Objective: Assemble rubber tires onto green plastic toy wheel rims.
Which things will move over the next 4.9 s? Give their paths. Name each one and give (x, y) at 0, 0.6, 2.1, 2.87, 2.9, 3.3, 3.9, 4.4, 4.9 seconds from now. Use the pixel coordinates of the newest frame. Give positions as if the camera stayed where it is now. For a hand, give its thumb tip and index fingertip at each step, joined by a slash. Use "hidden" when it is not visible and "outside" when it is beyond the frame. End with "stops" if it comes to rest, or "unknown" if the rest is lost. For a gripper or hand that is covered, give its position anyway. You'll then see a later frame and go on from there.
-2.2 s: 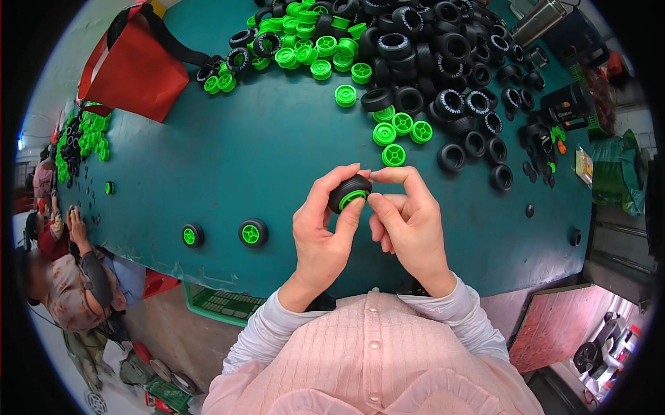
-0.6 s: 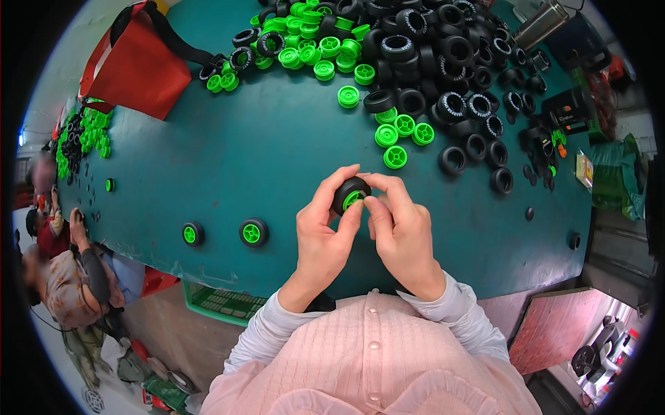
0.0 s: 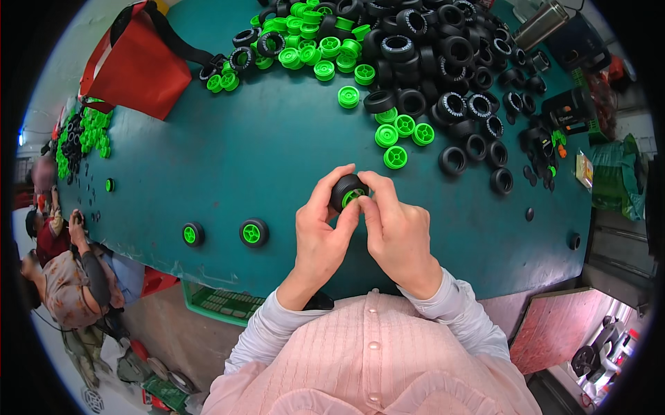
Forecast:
toy wheel with black tire and green rim: (349, 194) (352, 195) (353, 197) (356, 198) (356, 197) (357, 202) (365, 201) (363, 211) (366, 205)
small metal pry tool with yellow handle: hidden hidden (371, 203) hidden hidden hidden (404, 231) (400, 231) (403, 225)
left hand: (357, 205)/(350, 169) (360, 203)/(355, 169) (362, 205)/(353, 175) (366, 207)/(360, 172) (365, 205)/(358, 170) (366, 212)/(366, 181) (376, 226)/(367, 167) (391, 239)/(374, 181) (362, 205)/(370, 176)
right hand: (366, 204)/(367, 177) (370, 198)/(371, 177) (372, 200)/(371, 190) (375, 200)/(375, 184) (375, 199)/(376, 184) (367, 207)/(369, 184) (375, 200)/(376, 198) (377, 205)/(367, 205) (375, 203)/(371, 196)

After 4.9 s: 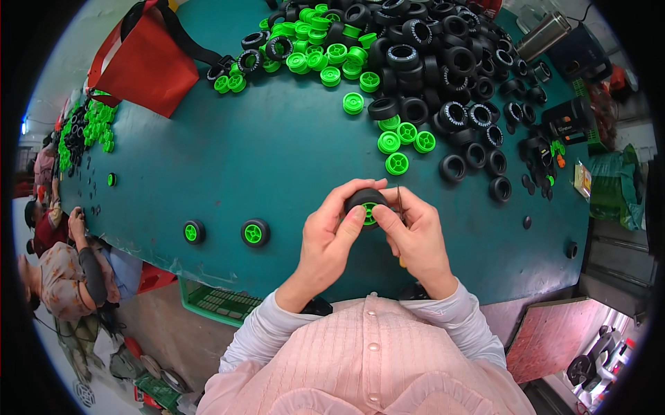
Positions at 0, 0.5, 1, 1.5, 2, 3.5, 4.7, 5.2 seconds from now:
toy wheel with black tire and green rim: (366, 209) (367, 201) (378, 209) (373, 208) (373, 201) (364, 212) hidden (254, 233)
black rubber tire: (383, 108) (383, 108) (383, 108) (383, 108) (383, 108) (383, 108) (383, 108) (363, 144)
green plastic wheel rim: (396, 164) (396, 164) (396, 164) (396, 164) (396, 164) (396, 164) (398, 185) (422, 185)
small metal pry tool with yellow handle: (401, 228) (404, 230) (410, 203) (411, 221) (410, 226) (410, 231) hidden (445, 200)
left hand: (362, 208)/(371, 180) (371, 220)/(362, 176) (363, 209)/(369, 190) (362, 206)/(366, 191) (366, 209)/(368, 186) (369, 232)/(358, 184) (299, 178)/(289, 153) (356, 147)/(362, 134)
right hand: (375, 206)/(370, 199) (388, 197)/(374, 202) (383, 199)/(382, 190) (379, 207)/(384, 190) (375, 213)/(385, 186) (379, 212)/(378, 198) (394, 191)/(409, 179) (419, 199)/(421, 178)

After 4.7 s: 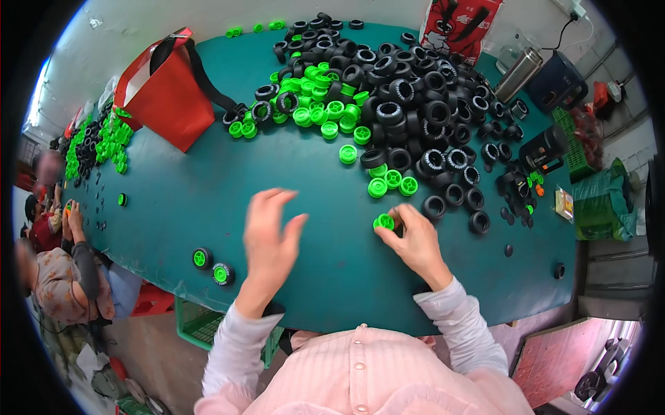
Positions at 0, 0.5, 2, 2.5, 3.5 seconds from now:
black rubber tire: (373, 158) (353, 187) (340, 240) (340, 243) (340, 234)
green plastic wheel rim: (383, 223) (401, 223) (346, 250) (346, 252) (341, 243)
small metal pry tool with yellow handle: hidden (425, 234) (381, 260) (379, 260) (386, 248)
left hand: (299, 217)/(292, 194) (347, 190)/(352, 180) (339, 245)/(344, 224) (346, 253)/(349, 229) (338, 243)/(341, 212)
right hand: (381, 229)/(394, 219) (402, 234)/(403, 216) (345, 258)/(361, 229) (345, 260)/(360, 228) (349, 252)/(360, 218)

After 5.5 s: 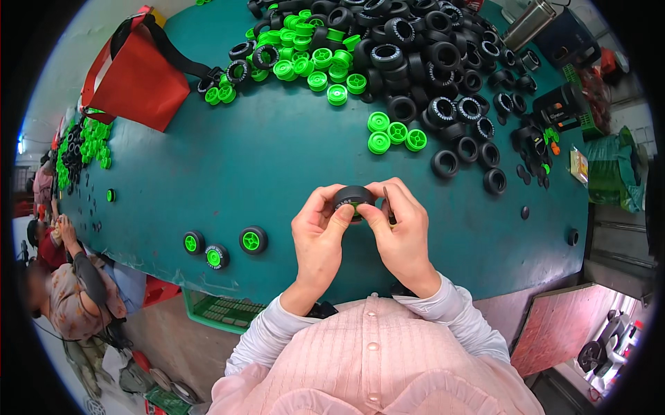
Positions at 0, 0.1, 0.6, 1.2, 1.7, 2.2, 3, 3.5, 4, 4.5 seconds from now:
left hand: (348, 203)/(349, 189) (350, 205)/(354, 193) (351, 201)/(350, 187) (362, 213)/(359, 193) (353, 209)/(352, 191) (352, 205)/(354, 192) (352, 201)/(352, 186) (356, 199)/(361, 186) (347, 202)/(358, 196) (345, 196)/(353, 187)
right hand: (360, 207)/(368, 197) (366, 207)/(371, 198) (357, 212)/(366, 194) (365, 210)/(372, 201) (359, 209)/(367, 204) (365, 210)/(371, 206) (368, 208)/(376, 204) (370, 208)/(377, 197) (368, 209)/(372, 202) (371, 215)/(375, 201)

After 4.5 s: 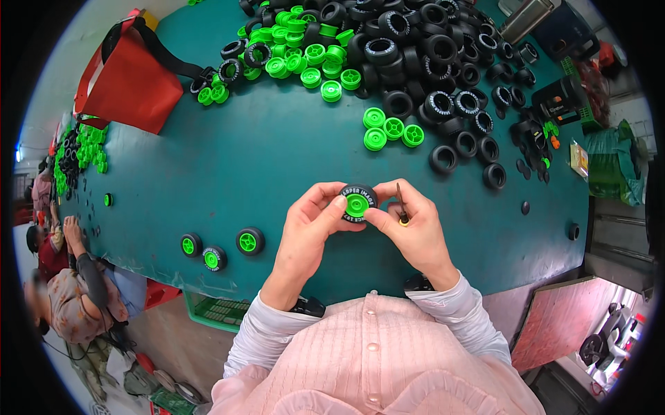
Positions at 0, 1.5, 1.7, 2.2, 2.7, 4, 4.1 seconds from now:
black rubber tire: (356, 203) (367, 206) (360, 203) (351, 202) (334, 192) (342, 188) (342, 189)
green plastic wheel rim: (356, 205) (367, 209) (361, 207) (349, 195) (334, 196) (345, 192) (344, 194)
small metal pry tool with yellow handle: (402, 211) (407, 195) (399, 208) (381, 202) (362, 196) stops
left hand: (342, 194)/(350, 185) (355, 207)/(361, 196) (352, 201)/(359, 192) (334, 199)/(354, 177) (339, 193)/(336, 166) (350, 194)/(343, 161) (350, 195)/(342, 162)
right hand: (369, 213)/(373, 199) (377, 190)/(378, 188) (369, 207)/(373, 208) (365, 207)/(377, 196) (362, 200)/(369, 209) (360, 191)/(362, 180) (359, 192)/(361, 178)

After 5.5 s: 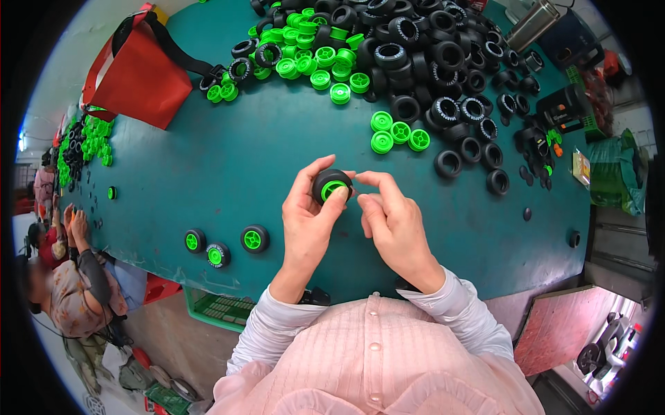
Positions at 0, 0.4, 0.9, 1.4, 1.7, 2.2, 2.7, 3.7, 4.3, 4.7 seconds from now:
black rubber tire: (332, 188) (340, 195) (347, 196) (347, 197) (349, 193) (348, 198) (345, 182) (342, 185) (346, 187) (353, 196)
green plastic wheel rim: (334, 191) (344, 199) (350, 201) (350, 202) (352, 198) (351, 203) (345, 183) (347, 189) (347, 190) (353, 200)
small metal pry tool with yellow handle: (357, 195) (358, 198) hidden hidden hidden hidden (365, 197) hidden hidden (395, 199)
left hand: (343, 188)/(336, 163) (351, 199)/(343, 172) (354, 202)/(352, 172) (357, 207)/(356, 177) (359, 199)/(350, 166) (355, 208)/(362, 183) (346, 190)/(339, 165) (350, 191)/(335, 167) (353, 193)/(349, 168) (345, 190)/(355, 177)
right hand: (364, 199)/(361, 181) (362, 197)/(360, 185) (365, 207)/(362, 182) (365, 213)/(364, 183) (369, 202)/(373, 180) (366, 217)/(362, 189) (369, 199)/(370, 182) (361, 190)/(360, 179) (365, 207)/(360, 185) (364, 197)/(371, 189)

